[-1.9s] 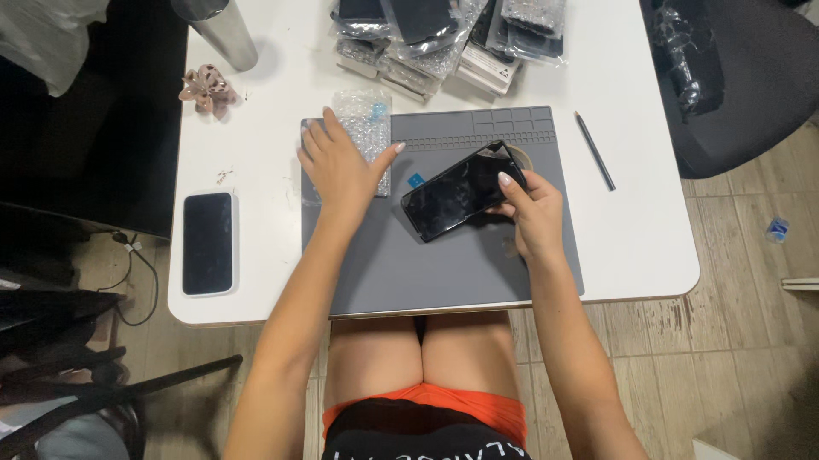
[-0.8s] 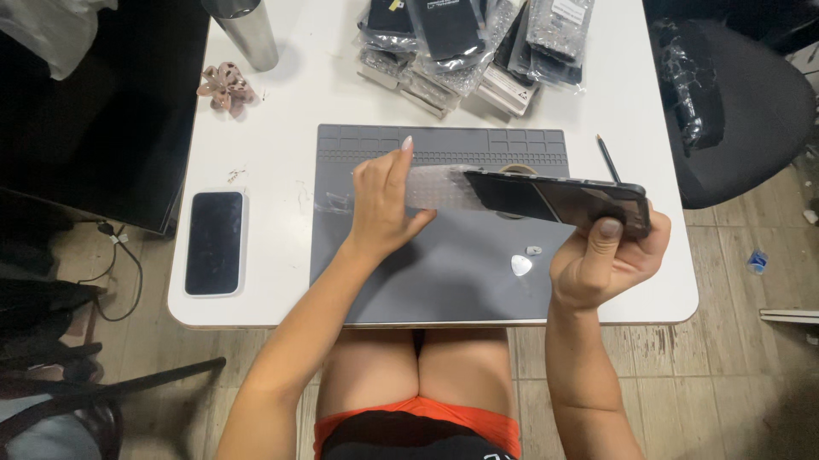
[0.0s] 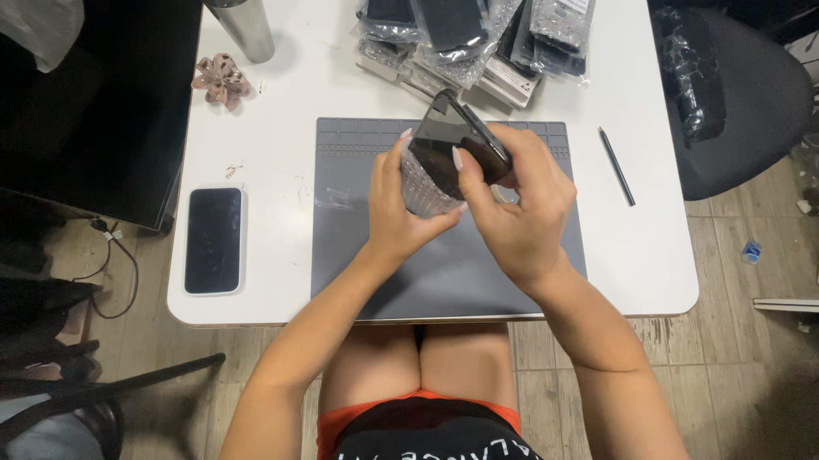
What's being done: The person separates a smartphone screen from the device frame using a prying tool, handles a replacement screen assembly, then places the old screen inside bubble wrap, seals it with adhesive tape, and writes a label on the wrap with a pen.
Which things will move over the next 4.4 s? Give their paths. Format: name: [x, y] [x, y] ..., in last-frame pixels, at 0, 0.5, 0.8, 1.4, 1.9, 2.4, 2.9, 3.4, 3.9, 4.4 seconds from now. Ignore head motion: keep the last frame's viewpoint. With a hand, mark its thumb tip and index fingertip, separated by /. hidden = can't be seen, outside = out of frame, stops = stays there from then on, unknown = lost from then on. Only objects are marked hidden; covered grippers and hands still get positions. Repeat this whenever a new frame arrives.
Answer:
black smartphone screen: [456, 146] [469, 148] [454, 163] [434, 203] hidden hidden hidden hidden hidden hidden
bubble wrap pouch: [427, 187] [443, 201] [436, 204] [430, 208] [444, 230] [444, 261] stops
roll of masking tape: [534, 179] [534, 179] [534, 179] [534, 179] [534, 179] [534, 179] [528, 186] [512, 194] [490, 185] [495, 181]
left hand: [465, 203]/[406, 133] [420, 174]/[421, 162] [413, 170]/[413, 160] [415, 170]/[420, 163] [449, 174]/[452, 163] [466, 232]/[448, 240] [480, 240]/[463, 224] [499, 224]/[493, 186] [486, 226]/[481, 205] [487, 225]/[482, 217]
right hand: [468, 148]/[482, 136] [481, 144]/[491, 111] [457, 169]/[462, 139] [438, 229]/[439, 191] [469, 192]/[459, 177] [482, 238]/[494, 216] [513, 210]/[517, 204] [503, 231]/[506, 224] [488, 236]/[489, 234] [486, 236]/[490, 236]

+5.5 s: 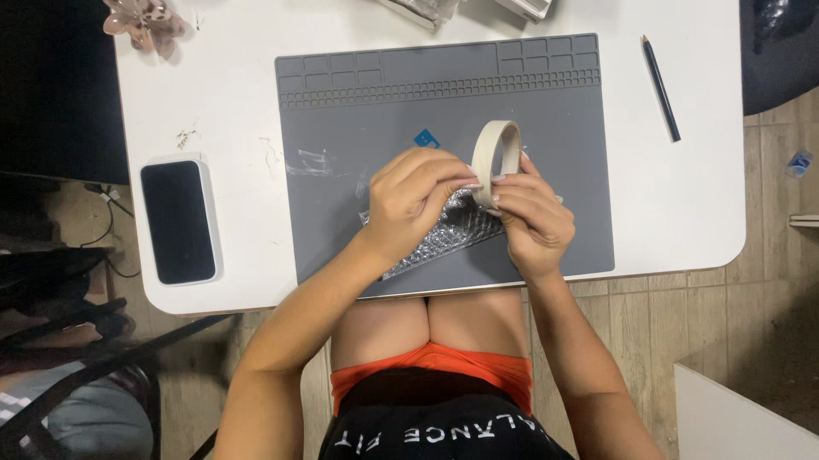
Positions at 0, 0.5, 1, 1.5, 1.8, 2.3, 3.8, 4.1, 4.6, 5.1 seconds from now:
roll of masking tape: [495, 162] [498, 156] [495, 157] [514, 165] [527, 168] [526, 173] [538, 137] [548, 130] [551, 116] [527, 136]
strip of masking tape: hidden hidden hidden hidden hidden hidden [463, 152] [463, 143] [460, 135] [472, 165]
left hand: [474, 174]/[475, 171] [471, 172]/[469, 171] [479, 177]/[473, 167] [471, 171]/[466, 173] [458, 158]/[451, 159] [486, 198]/[478, 172] [423, 145]/[418, 153] [410, 136]/[406, 146] [403, 125]/[404, 133] [479, 184]/[459, 118]
right hand: [488, 201]/[491, 200] [492, 194]/[493, 192] [487, 195]/[491, 191] [498, 185]/[510, 185] [489, 188]/[517, 196] [487, 196]/[511, 188] [509, 166]/[534, 157] [523, 152]/[541, 146] [525, 140]/[516, 124] [503, 167]/[504, 140]

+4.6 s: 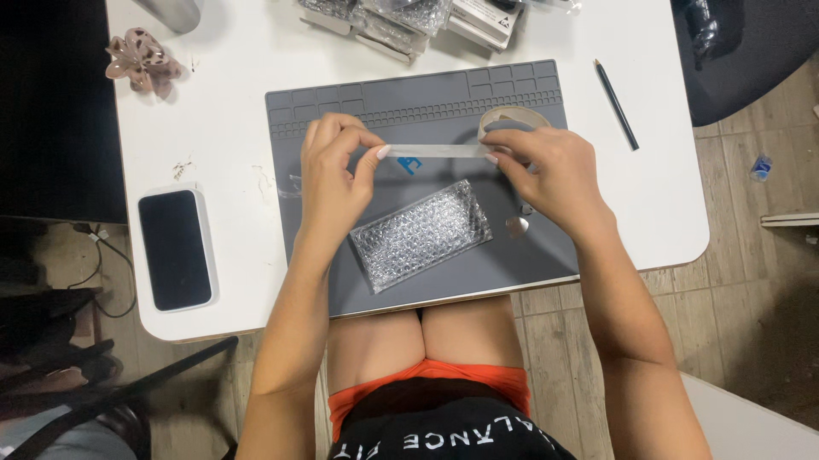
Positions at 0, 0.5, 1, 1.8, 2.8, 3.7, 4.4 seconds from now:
roll of masking tape: [514, 130] [494, 147] [470, 162] [481, 169] [557, 114] stops
strip of masking tape: [435, 151] [447, 177] [441, 180] [382, 161] [440, 184] [431, 234] [422, 234]
left hand: [383, 145]/[383, 151] [454, 193]/[432, 135] [442, 174]/[445, 172] [376, 136]/[383, 148] [434, 201]/[458, 165] [407, 247]/[406, 239] [398, 256]/[410, 236]
right hand: [494, 153]/[485, 139] [476, 177]/[474, 153] [459, 179]/[463, 171] [443, 204]/[451, 206] [450, 181]/[464, 179] [449, 222]/[463, 227] [416, 274]/[416, 233]

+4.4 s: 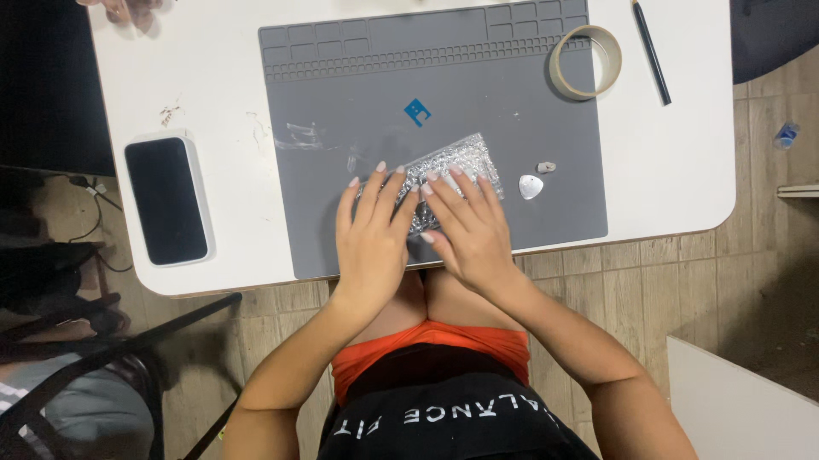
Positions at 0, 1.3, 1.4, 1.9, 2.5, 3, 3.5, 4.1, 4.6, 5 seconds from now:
bubble wrap pouch: [433, 185] [433, 185] [433, 185] [442, 162] [469, 117] [461, 108] stops
strip of masking tape: [429, 190] [467, 130] stops
black pencil: [651, 52] [643, 54] [642, 53] [686, 34] [568, 87] [539, 97] [537, 114] stops
left hand: [402, 214]/[416, 192] [366, 249]/[358, 214] [380, 243]/[364, 210] [432, 209]/[420, 171] [472, 184]/[461, 137] [468, 183]/[459, 142] [462, 177]/[454, 145] stops
right hand: [422, 232]/[423, 189] [658, 78]/[652, 69] [661, 76]/[656, 71] [685, 57]/outside [563, 72]/[544, 94] [468, 119]/[495, 130] [474, 121]/[497, 140] [467, 114]/[492, 138] stops

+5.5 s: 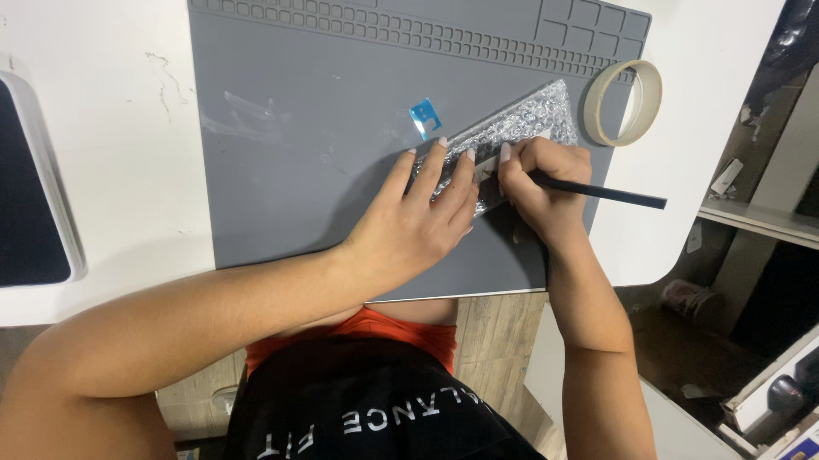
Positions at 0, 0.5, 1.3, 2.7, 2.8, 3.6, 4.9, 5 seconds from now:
black pencil: [582, 188] [584, 187] [592, 180] [592, 184] [592, 184] [593, 184] [598, 178] [598, 178]
right hand: [496, 146]/[517, 187] [500, 144]/[519, 184] [507, 145]/[528, 187] [513, 142]/[525, 184] [510, 140]/[524, 183] [516, 140]/[529, 184] stops

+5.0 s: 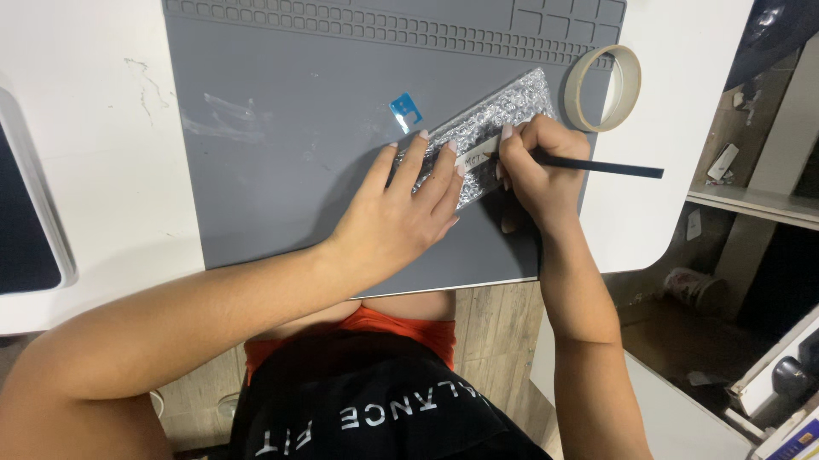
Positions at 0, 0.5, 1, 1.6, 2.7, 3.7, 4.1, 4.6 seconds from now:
black pencil: [578, 164] [589, 162] [580, 163] [581, 168] [583, 165] [585, 162] [584, 162] [595, 159]
right hand: [501, 129]/[513, 171] [507, 128]/[519, 167] [508, 127]/[518, 170] [510, 125]/[517, 168] [507, 132]/[521, 173] [507, 128]/[518, 169] [515, 121]/[520, 166] [523, 123]/[530, 164]

